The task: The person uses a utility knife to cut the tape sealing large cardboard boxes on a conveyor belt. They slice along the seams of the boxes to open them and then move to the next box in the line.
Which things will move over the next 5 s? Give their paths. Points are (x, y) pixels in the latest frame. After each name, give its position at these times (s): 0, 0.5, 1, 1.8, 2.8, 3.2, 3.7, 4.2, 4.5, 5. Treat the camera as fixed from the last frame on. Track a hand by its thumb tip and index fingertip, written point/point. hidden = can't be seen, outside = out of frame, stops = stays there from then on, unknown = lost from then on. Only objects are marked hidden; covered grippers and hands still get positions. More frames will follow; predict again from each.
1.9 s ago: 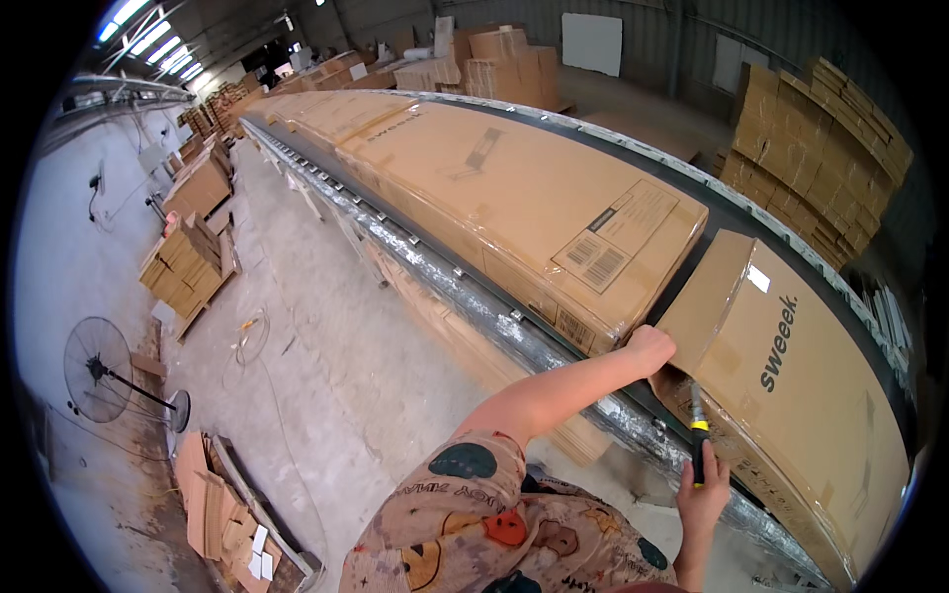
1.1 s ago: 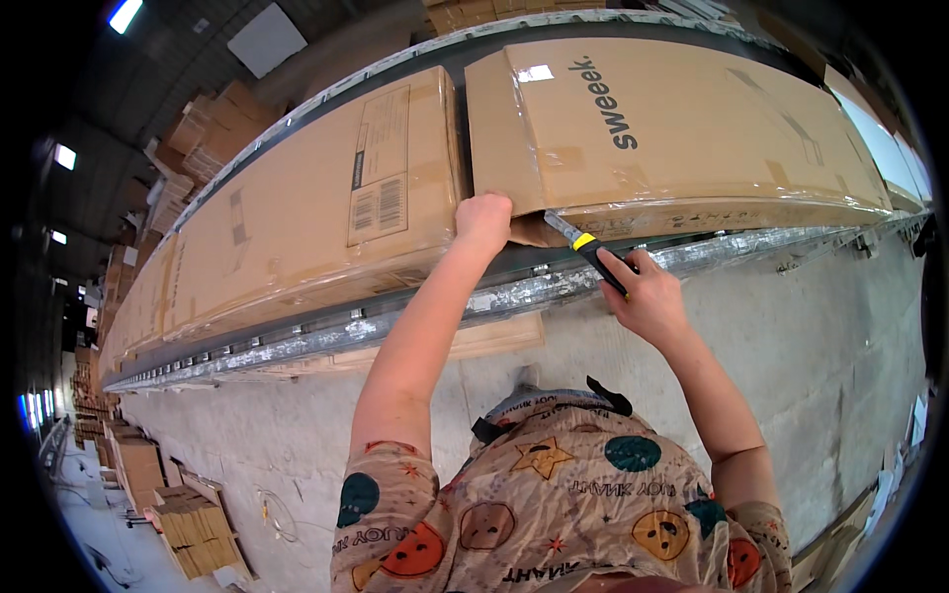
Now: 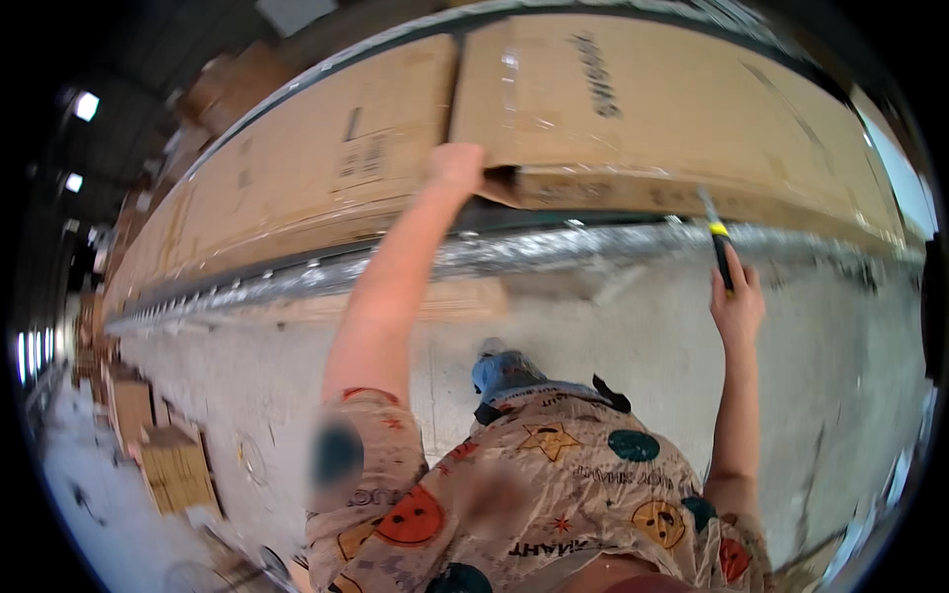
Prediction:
yellow and black utility knife: (721, 237) (600, 196) (636, 201) (858, 247) (908, 280) (916, 290) (897, 174) (887, 159) (900, 183) (921, 238)
long sweeek cardboard box: (697, 126) (720, 136) (732, 141) (820, 175) (894, 201) (887, 189) (880, 181) (881, 178) (889, 185) (877, 190)
left hand: (471, 177)/(472, 170) (473, 165)/(473, 157) (481, 167)/(487, 138) (778, 215)/(767, 203) (895, 257)/(898, 231) (891, 260)/(895, 238) (900, 263)/(896, 242) (900, 258)/(898, 239) (897, 230)/(893, 226) (900, 206)/(897, 199)
right hand: (721, 273)/(729, 246) (619, 233)/(614, 202) (655, 236)/(653, 206) (855, 268)/(863, 251) (908, 296)/(913, 283) (918, 308)/(920, 295) (901, 186)/(897, 180) (890, 170)/(887, 169) (901, 183)/(899, 183) unknown

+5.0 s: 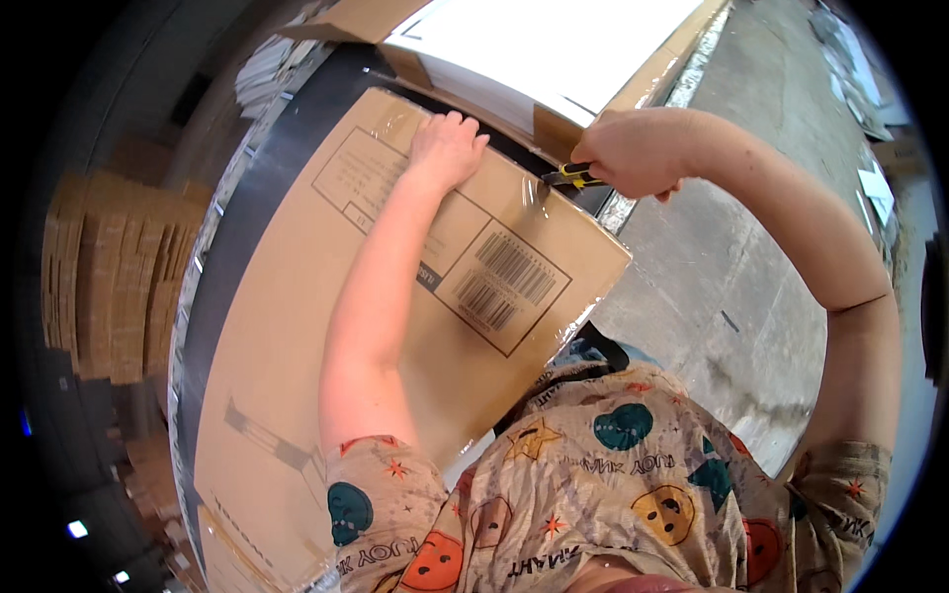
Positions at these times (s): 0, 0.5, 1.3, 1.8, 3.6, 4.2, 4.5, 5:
yellow and black utility knife: (572, 175) (532, 169) (657, 288) (647, 301) (441, 42) (651, 249) (611, 308) (618, 289)
long sweeek cardboard box: (348, 356) (336, 351) (399, 338) (398, 335) (316, 335) (310, 396) (292, 412) (304, 397)
left hand: (483, 137)/(468, 131) (466, 139)/(459, 138) (497, 151)/(456, 140) (488, 137)/(455, 137) (493, 253)/(479, 237) (355, 518)/(360, 499) (342, 513)/(349, 488) (351, 502)/(357, 476)
right hand: (618, 167)/(627, 178) (572, 183)/(581, 189) (686, 350)/(671, 288) (671, 354)/(666, 304) (451, 51)/(444, 37) (660, 300)/(638, 287) (599, 350)/(583, 325) (598, 319)/(587, 304)

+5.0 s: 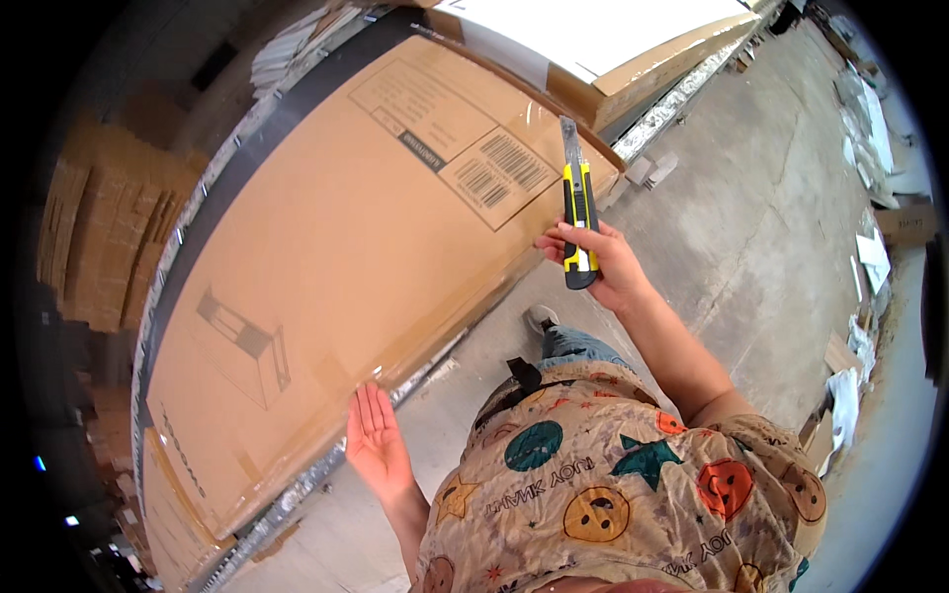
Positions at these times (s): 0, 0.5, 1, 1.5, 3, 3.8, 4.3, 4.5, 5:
yellow and black utility knife: (577, 208) (577, 125) (555, 186) (420, 205) (190, 497) (172, 471) (171, 487) (182, 503) (244, 578)
long sweeek cardboard box: (334, 274) (329, 245) (333, 217) (316, 243) (241, 455) (228, 449) stops
left hand: (344, 416)/(352, 395) (267, 411)/(261, 390) (170, 152)/(131, 155) (320, 319)/(307, 302) outside (229, 568)/(221, 563) stops
right hand: (564, 226)/(556, 222) (559, 178)/(543, 159) (546, 225)/(537, 215) (442, 247)/(433, 243) (192, 501)/(185, 488) (166, 470)/(168, 471) (167, 488)/(169, 483) (178, 504)/(182, 500) (254, 589)/(255, 584)

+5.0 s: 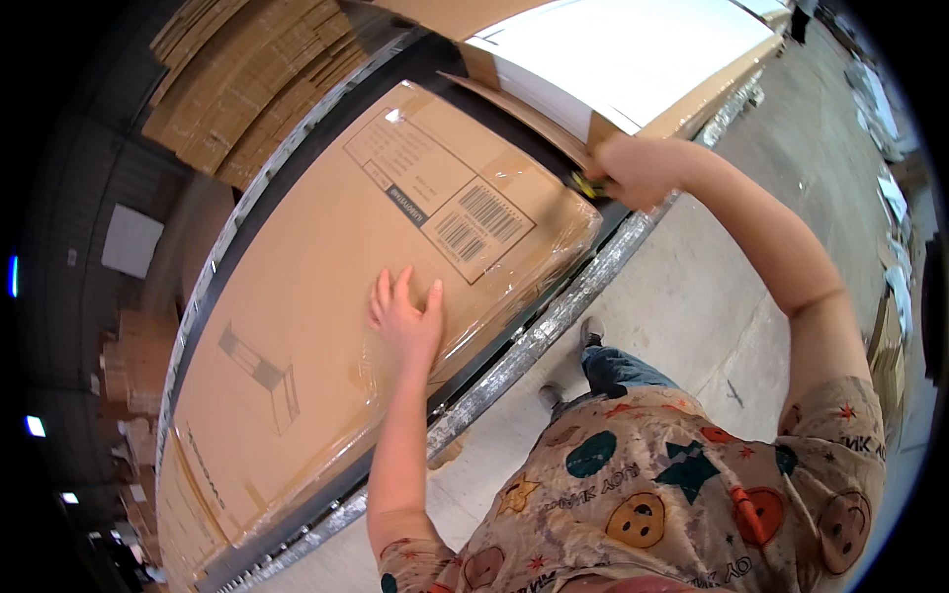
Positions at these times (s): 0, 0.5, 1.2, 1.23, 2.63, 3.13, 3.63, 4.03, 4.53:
yellow and black utility knife: (587, 185) (620, 235) (628, 257) (625, 257) (590, 186) (616, 133) (502, 86) (445, 71) (528, 118)
long sweeek cardboard box: (348, 296) (367, 282) (399, 263) (399, 263) (373, 223) (354, 262) (330, 269) (331, 294) (331, 321)
left hand: (427, 286)/(401, 271) (510, 151)/(500, 150) (552, 186)/(548, 184) (551, 187)/(548, 183) (547, 178)/(545, 173) (531, 148)/(513, 142) (543, 153)/(524, 143) (559, 150)/(546, 126) (519, 230)/(511, 216)
right hand: (630, 188)/(620, 195) (654, 285)/(634, 238) (650, 295)/(653, 264) (646, 295)/(648, 264) (631, 207)/(618, 201) (651, 154)/(632, 130) (430, 93)/(432, 88) (460, 72)/(457, 73) (543, 117)/(533, 110)

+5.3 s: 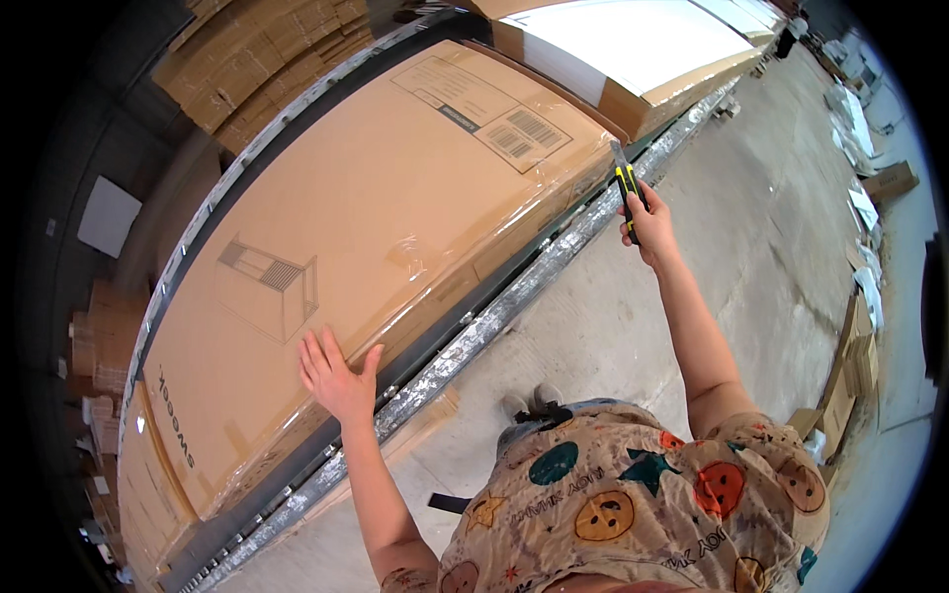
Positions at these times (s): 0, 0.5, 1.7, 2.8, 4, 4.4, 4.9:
yellow and black utility knife: (626, 187) (616, 184) (639, 169) (599, 205) (287, 470) (256, 506) (229, 537)
left hand: (376, 347)/(326, 329) (371, 349)/(322, 328) (357, 352)/(317, 332) (363, 350)/(322, 331) (371, 566)/(370, 562) (291, 578)/(291, 575) (167, 492)/(163, 486)
right hand: (628, 195)/(632, 182) (609, 192)/(608, 177) (666, 199)/(649, 168) (594, 214)/(590, 221) (279, 480)/(280, 446) (253, 515)/(255, 487) (231, 551)/(231, 526)

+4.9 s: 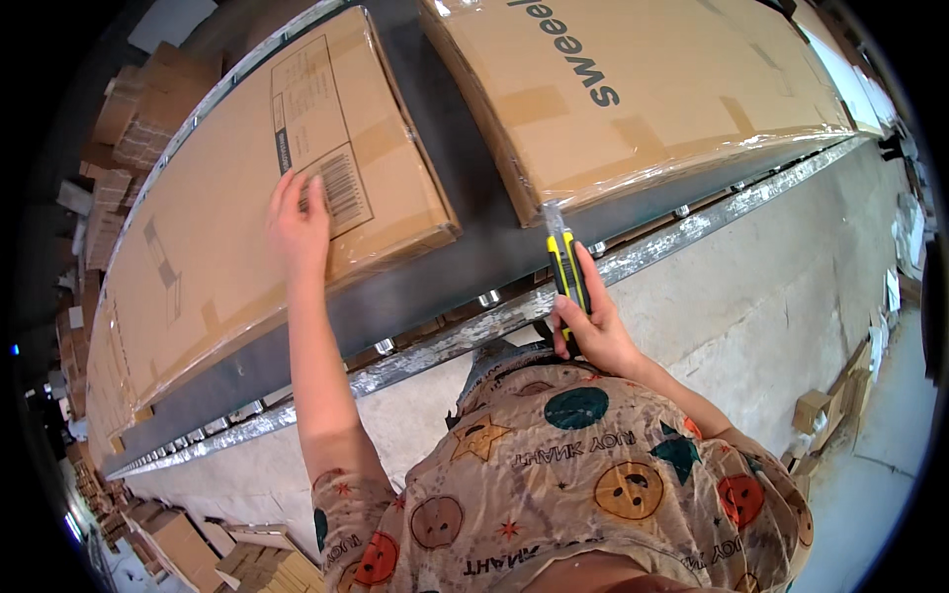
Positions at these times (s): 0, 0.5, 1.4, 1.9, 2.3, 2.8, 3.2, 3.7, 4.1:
yellow and black utility knife: (564, 268) (558, 115) outside outside (480, 65) (552, 222) (557, 229) (576, 274) (711, 137)
left hand: (317, 188)/(306, 180) (343, 188)/(327, 176) (347, 189)/(327, 175) (350, 186)/(331, 173) (346, 180)/(330, 169) (507, 161)/(520, 154) (502, 161)/(520, 156) (494, 167)/(495, 168) (520, 187)/(492, 160)
right hand: (564, 299)/(579, 245) (582, 144)/(574, 100) outside outside (499, 58)/(506, 68) (580, 261)/(569, 216) (587, 288)/(569, 231) (590, 314)/(602, 284) (708, 142)/(701, 147)

